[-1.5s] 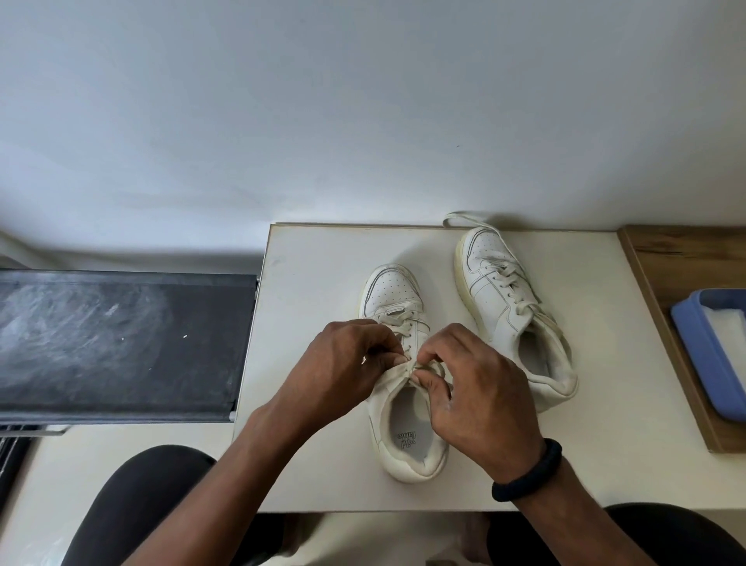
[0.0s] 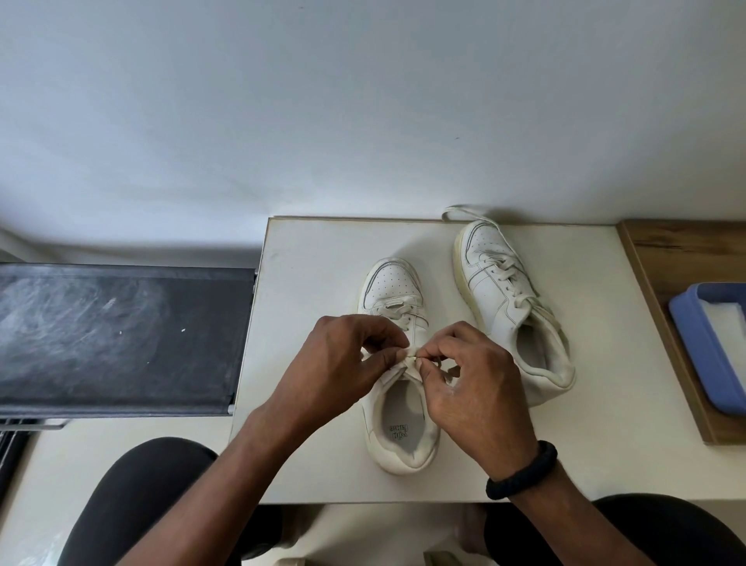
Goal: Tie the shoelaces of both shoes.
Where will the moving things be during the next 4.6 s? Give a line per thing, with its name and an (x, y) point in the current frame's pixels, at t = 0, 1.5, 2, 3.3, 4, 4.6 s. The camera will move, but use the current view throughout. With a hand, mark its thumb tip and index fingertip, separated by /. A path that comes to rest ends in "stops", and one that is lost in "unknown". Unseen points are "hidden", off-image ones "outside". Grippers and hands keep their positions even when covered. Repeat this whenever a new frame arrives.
left hand: (400, 349)/(404, 345) (409, 362)/(416, 353) (409, 362)/(416, 353) (389, 364)/(389, 353) (370, 315)/(366, 328) (399, 401)/(426, 332)
right hand: (419, 364)/(418, 365) (437, 368)/(441, 367) (460, 369)/(464, 372) (407, 367)/(412, 331) (408, 382)/(419, 398) (416, 408)/(417, 414)

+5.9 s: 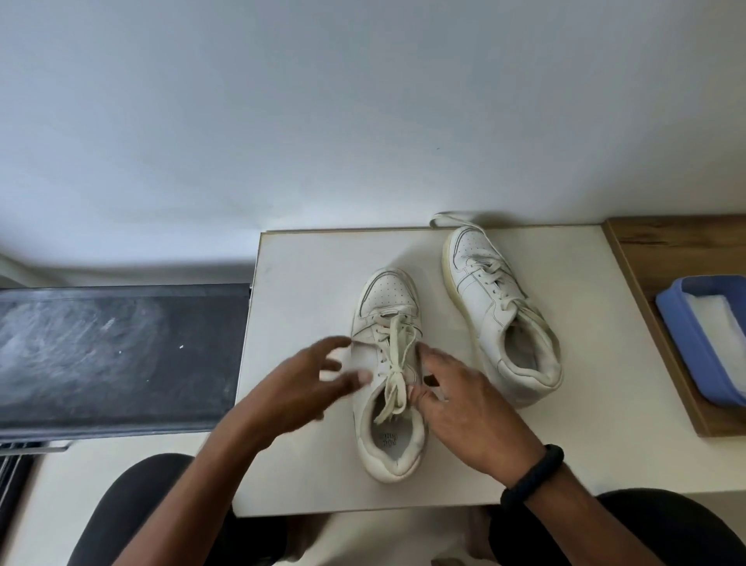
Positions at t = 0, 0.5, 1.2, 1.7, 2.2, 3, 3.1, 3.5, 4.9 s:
white sneaker with laces: (388, 373) (348, 348) (340, 344) stops
white sneaker with laces: (502, 313) (502, 313) (502, 313) (485, 329) (425, 355) (429, 353) (430, 353) (429, 354) (423, 357)
left hand: (375, 373)/(358, 336) (357, 391)/(327, 310) (448, 327)/(437, 289) (473, 344)/(452, 297) (414, 373)/(389, 320) (425, 351)/(422, 349) (425, 349)/(422, 349) (417, 348)/(421, 347) (400, 366)/(403, 354)
right hand: (408, 374)/(403, 343) (369, 358)/(368, 308) (584, 297)/(576, 270) (498, 360)/(502, 314) (444, 394)/(445, 337) (457, 369)/(459, 370) (462, 363)/(464, 367) (492, 339)/(482, 315) (441, 358)/(451, 356)

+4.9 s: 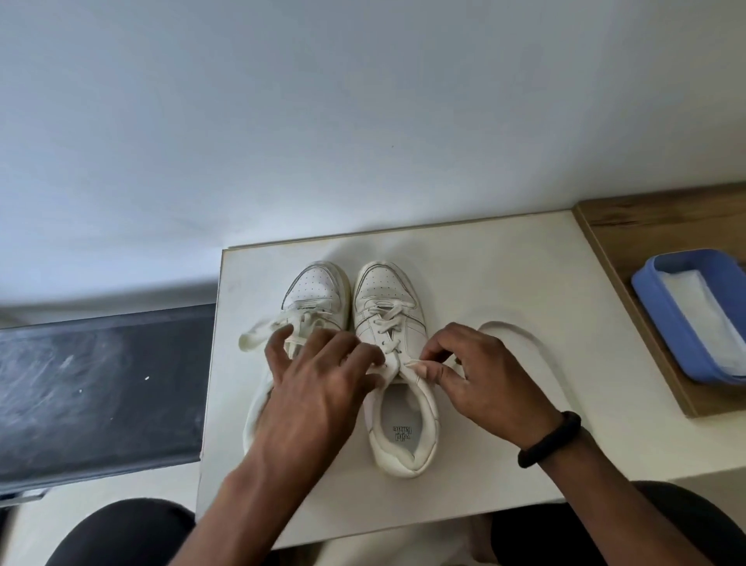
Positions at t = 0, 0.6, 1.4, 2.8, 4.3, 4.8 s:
left hand: (371, 378)/(373, 366) (358, 359)/(363, 365) (386, 336)/(382, 357) (362, 349)/(391, 324) (399, 353)/(398, 349) (392, 350)/(394, 346)
right hand: (413, 366)/(424, 363) (456, 361)/(461, 375) (474, 309)/(450, 333) (442, 320)/(428, 294) (415, 341)/(402, 336) (404, 355)/(399, 344)

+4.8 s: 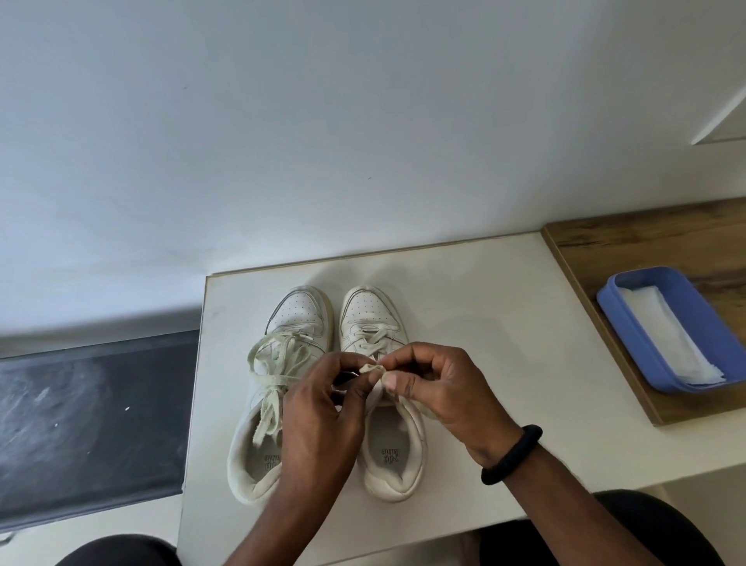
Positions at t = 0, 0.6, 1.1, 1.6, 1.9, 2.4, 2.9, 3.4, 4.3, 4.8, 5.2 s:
white sneaker with laces: (384, 391) (384, 391) (382, 391) (383, 391) (383, 392) (383, 391) (382, 392) (383, 390) (383, 390) (399, 390) (392, 389)
left hand: (373, 372)/(374, 368) (361, 385)/(371, 373) (374, 373)/(371, 374) (381, 375)/(380, 379) (386, 374)/(385, 375) (367, 375)/(366, 388) (368, 374)/(366, 385) (349, 368)/(347, 371) (339, 392)/(332, 386) (342, 388)/(335, 389) (329, 373)/(323, 376)
right hand: (384, 376)/(379, 365) (383, 372)/(382, 374) (392, 369)/(397, 369) (398, 373)/(386, 371) (398, 373)/(393, 383) (401, 375)/(413, 345) (377, 386)/(385, 380) (415, 378)/(420, 382) (447, 388)/(458, 393) (468, 376)/(492, 383) (460, 383)/(473, 395)

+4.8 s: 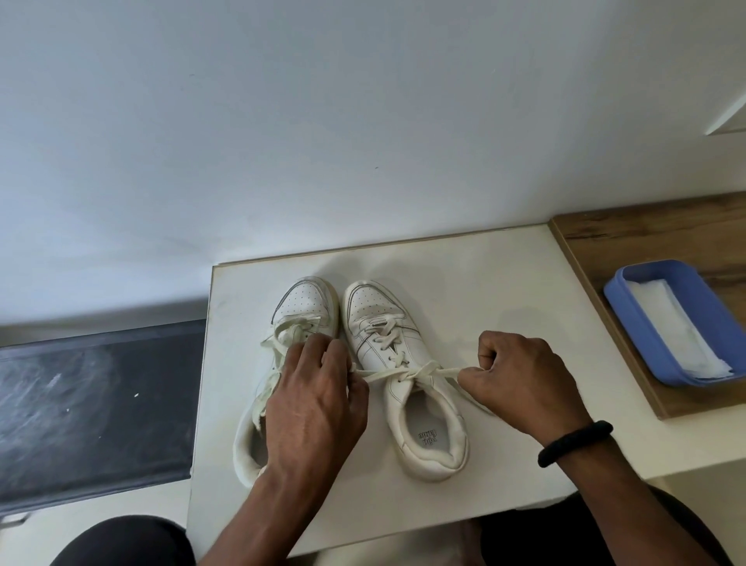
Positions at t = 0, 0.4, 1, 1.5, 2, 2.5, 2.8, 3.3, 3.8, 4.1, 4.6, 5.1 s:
white sneaker with laces: (403, 379) (397, 379) (394, 384) (397, 382) (399, 383) (399, 383) (406, 381) (407, 381) (379, 387) (391, 394) (393, 394) (390, 381)
left hand: (347, 378)/(340, 377) (334, 362)/(329, 365) (335, 363)/(327, 367) (355, 342)/(350, 351) (346, 364)/(340, 359) (343, 353)/(335, 360) (357, 350)/(355, 350) (355, 337)/(361, 364) (332, 322)/(339, 360) (379, 362)/(347, 395) (369, 371)/(345, 371) (298, 306)/(313, 335)
right hand: (473, 367)/(496, 374) (465, 373)/(477, 386) (459, 362)/(468, 369) (456, 345)/(462, 347) (462, 364)/(458, 357) (479, 377)/(475, 380) (478, 347)/(462, 339) (469, 333)/(456, 328) (457, 371)/(483, 399) (474, 347)/(464, 361) (476, 339)/(470, 357) (492, 347)/(452, 334)

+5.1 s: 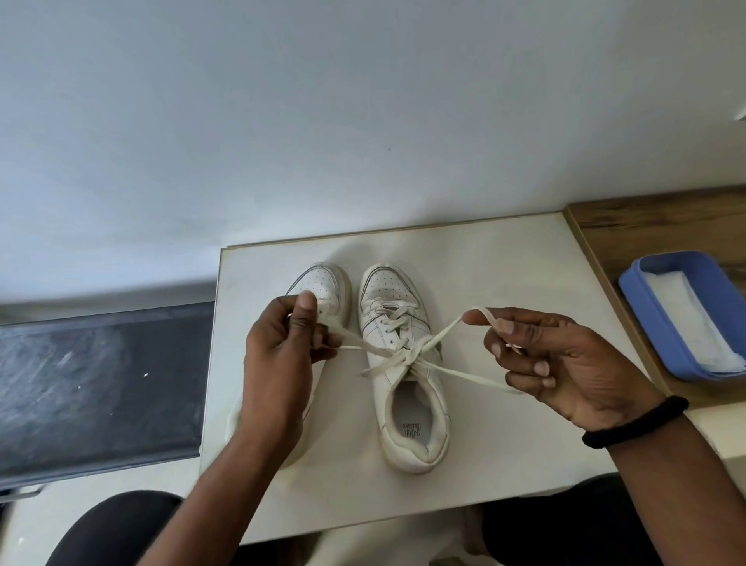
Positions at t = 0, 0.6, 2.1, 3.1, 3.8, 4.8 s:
white sneaker with laces: (401, 366) (405, 367) (375, 369) (388, 372) stops
left hand: (308, 289)/(323, 318) (263, 280)/(288, 308) (138, 312)/(137, 313) (366, 357)/(367, 362) (358, 362)/(350, 364) (390, 349)/(389, 350)
right hand: (507, 333)/(464, 321) (551, 309)/(507, 324) (577, 359)/(555, 362) (415, 359)/(427, 366) (437, 388)/(439, 394) (438, 324)/(426, 327)

